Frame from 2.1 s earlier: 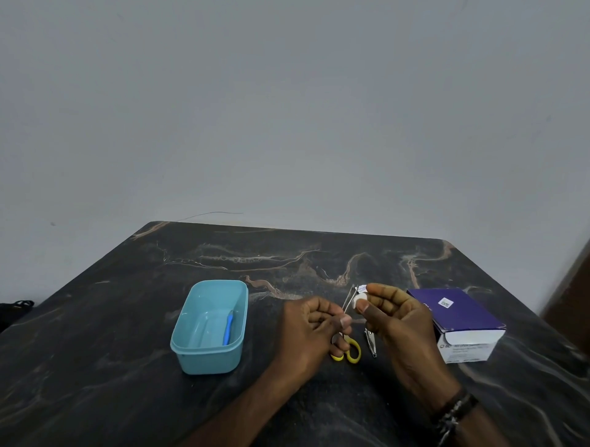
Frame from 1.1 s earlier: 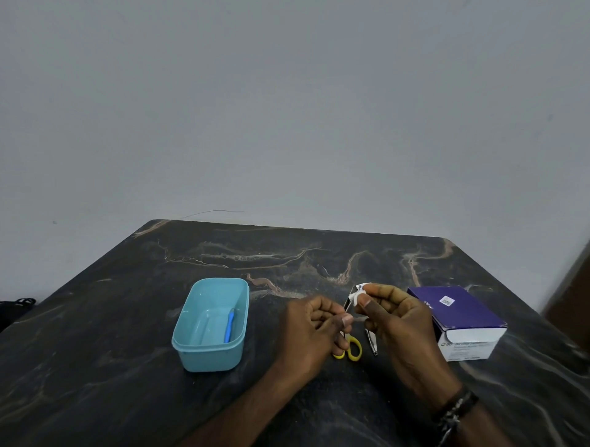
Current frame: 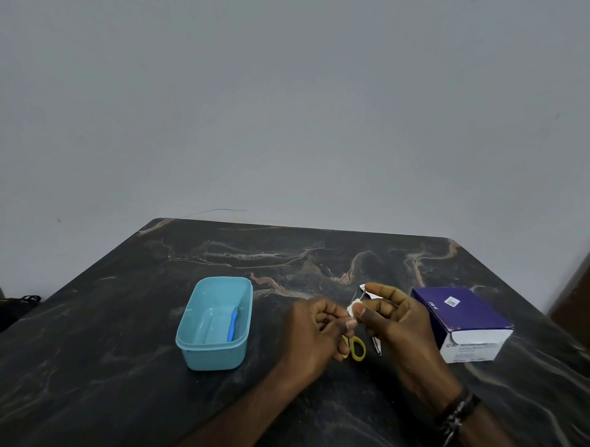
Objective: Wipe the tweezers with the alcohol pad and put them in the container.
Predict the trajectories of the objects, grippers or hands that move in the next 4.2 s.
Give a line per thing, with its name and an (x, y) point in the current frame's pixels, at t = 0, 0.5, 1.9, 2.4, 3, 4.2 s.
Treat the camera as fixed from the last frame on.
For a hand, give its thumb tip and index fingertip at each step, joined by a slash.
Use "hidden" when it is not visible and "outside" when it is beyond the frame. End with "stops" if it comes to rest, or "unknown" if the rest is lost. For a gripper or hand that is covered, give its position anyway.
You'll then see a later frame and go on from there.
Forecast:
metal tweezers: (351, 309) (352, 309) (317, 287) (346, 304) (349, 317) (351, 315)
left hand: (349, 317)/(347, 318) (351, 316)/(347, 317) (317, 278)/(326, 275) (349, 306)/(351, 300) (350, 317)/(348, 298) (353, 318)/(349, 296)

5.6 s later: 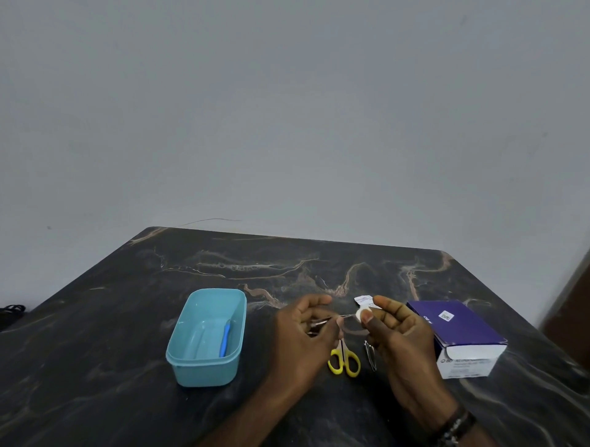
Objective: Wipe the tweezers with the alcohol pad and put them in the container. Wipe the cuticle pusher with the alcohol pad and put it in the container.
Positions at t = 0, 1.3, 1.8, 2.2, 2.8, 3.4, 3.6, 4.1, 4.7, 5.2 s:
metal tweezers: (337, 319) (333, 313) (333, 313) (333, 310) (283, 288) (219, 338) (219, 342) (215, 345) (212, 338) (212, 338)
white alcohol pad: (362, 313) (326, 347) (327, 345) (331, 337) (351, 324) (352, 331) (353, 330) (354, 326) (353, 325) (360, 321)
blue-handled metal file (cuticle pusher): (314, 352) (314, 352) (314, 352) (314, 352) (314, 352) (314, 352) (314, 352) (314, 352) (314, 352) (316, 341)
left hand: (340, 318)/(333, 300) (332, 308)/(331, 293) (332, 308)/(333, 293) (330, 305)/(332, 294) (283, 252)/(286, 256) (224, 303)/(207, 316) (228, 317)/(214, 312) (224, 321)/(212, 312) (310, 301)/(309, 299) (316, 351)/(311, 331)
right hand: (360, 313)/(367, 299) (322, 349)/(323, 320) (324, 347)/(321, 319) (327, 343)/(327, 318) (362, 338)/(342, 307) (362, 340)/(348, 325) (361, 339)/(349, 325) (359, 334)/(351, 321) (353, 330)/(350, 320) (365, 329)/(360, 318)

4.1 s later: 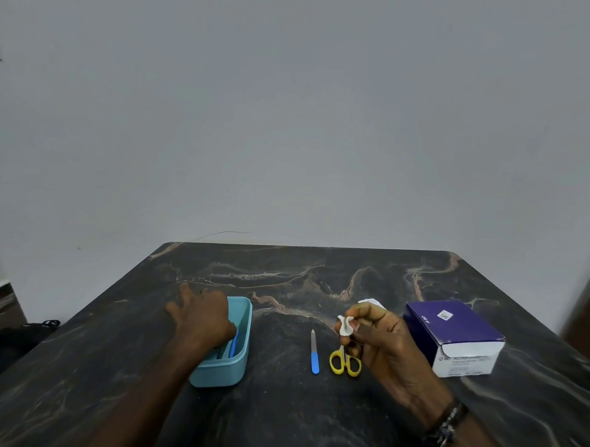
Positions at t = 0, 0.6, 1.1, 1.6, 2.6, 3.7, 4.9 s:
white alcohol pad: (346, 325) (346, 325) (353, 321) (353, 320) (352, 317) (357, 313) (357, 314)
blue-handled metal file (cuticle pusher): (314, 352) (314, 352) (316, 341) (318, 332) (351, 320) (352, 324) (354, 323)
left hand: (232, 326)/(220, 318) (305, 303)/(304, 302) (317, 352)/(313, 333) (319, 329)/(310, 333) (348, 327)/(343, 334) stops
right hand: (350, 333)/(344, 322) (346, 330)/(345, 321) (357, 328)/(353, 318) (359, 324)/(356, 315) (360, 323)/(356, 313) (352, 318)/(353, 307) (357, 310)/(347, 309)

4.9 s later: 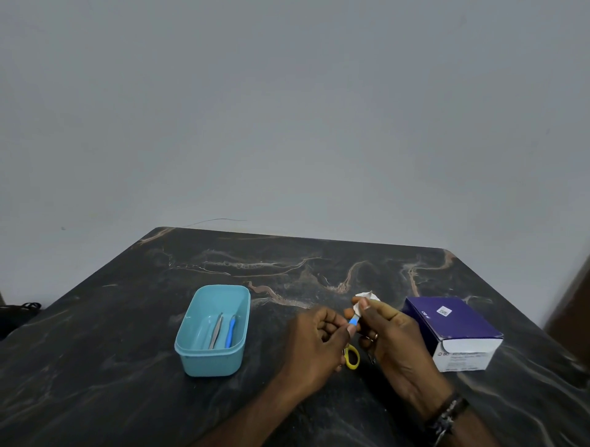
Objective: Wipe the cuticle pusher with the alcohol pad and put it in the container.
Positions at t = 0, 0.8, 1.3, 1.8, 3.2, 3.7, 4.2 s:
white alcohol pad: (360, 307) (370, 299) (363, 306) (334, 333) (329, 339) (326, 343) (350, 306)
blue-handled metal file (cuticle pusher): (357, 316) (361, 318) (341, 305) (321, 302) (323, 306) (310, 290) (337, 310)
left hand: (353, 323)/(348, 327) (356, 323)/(353, 327) (325, 295)/(331, 298) (322, 290)/(314, 280) (324, 296)/(316, 283) (311, 288)/(303, 274) (335, 312)/(340, 293)
right hand: (359, 303)/(349, 301) (373, 296)/(362, 295) (365, 304)/(355, 301) (329, 332)/(328, 320) (326, 335)/(326, 319) (321, 340)/(327, 322) (354, 307)/(354, 299)

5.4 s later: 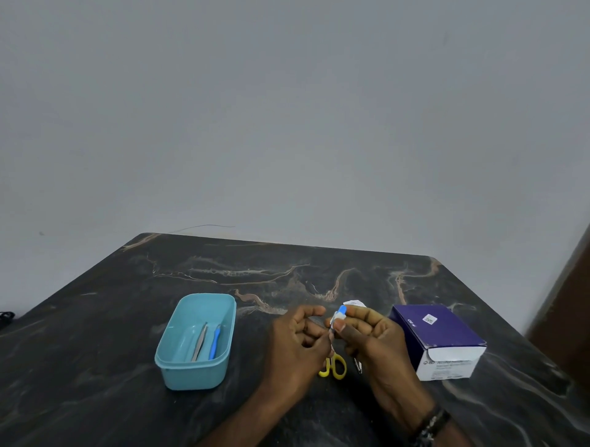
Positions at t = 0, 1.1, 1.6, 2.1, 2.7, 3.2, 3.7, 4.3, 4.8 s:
white alcohol pad: (337, 319) (347, 314) (324, 332) (307, 360) (316, 352) (311, 357) (306, 373) (305, 375) (317, 347)
blue-handled metal file (cuticle pusher): (332, 325) (326, 321) (306, 312) (309, 326) (314, 338) (310, 337) (309, 340) (307, 336) (315, 349)
left hand: (330, 333)/(326, 310) (322, 317)/(310, 296) (304, 299)/(292, 292) (310, 302)/(308, 286) (322, 312)/(329, 300) (316, 311)/(320, 300) (314, 309)/(317, 297) (310, 307)/(312, 297) (315, 314)/(316, 306)
right hand: (335, 324)/(337, 311) (338, 317)/(344, 305) (321, 336)/(321, 320) (301, 363)/(302, 342) (304, 360)/(306, 340) (303, 362)/(301, 335) (299, 372)/(296, 340) (298, 375)/(294, 345) (308, 353)/(305, 333)

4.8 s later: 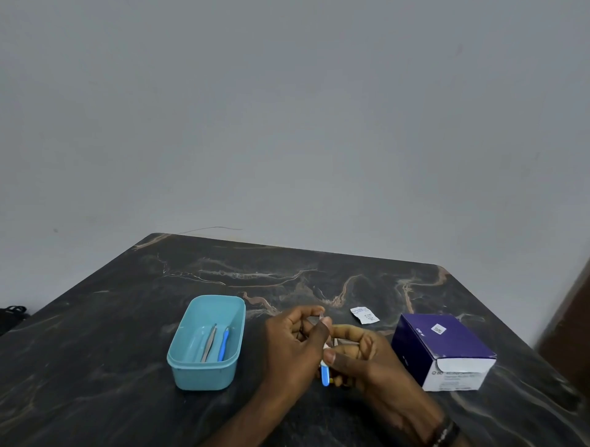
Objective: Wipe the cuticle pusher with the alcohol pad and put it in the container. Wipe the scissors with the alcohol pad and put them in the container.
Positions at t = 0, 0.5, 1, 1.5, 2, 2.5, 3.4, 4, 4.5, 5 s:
white alcohol pad: (326, 353) (320, 367) (329, 347) (336, 341) (354, 321) (361, 318) hidden hidden hidden hidden
blue-handled metal file (cuticle pusher): (324, 355) (314, 326) (231, 300) (203, 343) (199, 348) (195, 352) stops
yellow-handled scissors: (340, 367) (340, 367) (340, 367) (340, 367) (340, 367) (340, 367) (338, 319) (333, 313) (330, 320) (329, 320)
left hand: (325, 320)/(326, 312) (310, 299)/(305, 294) (249, 272)/(236, 283) (229, 316)/(204, 306) (238, 295)/(229, 282) (340, 360)/(325, 345) (334, 319)/(330, 320) (320, 307)/(312, 289) (337, 321)/(332, 306) (325, 314)/(320, 301)
right hand: (317, 359)/(314, 338) (315, 371)/(313, 343) (326, 355)/(326, 334) (329, 344)/(333, 329) (355, 324)/(354, 316) (362, 320)/(363, 312) (347, 324)/(342, 325) (335, 333)/(330, 340) (331, 339)/(325, 344) (333, 338)/(327, 345)

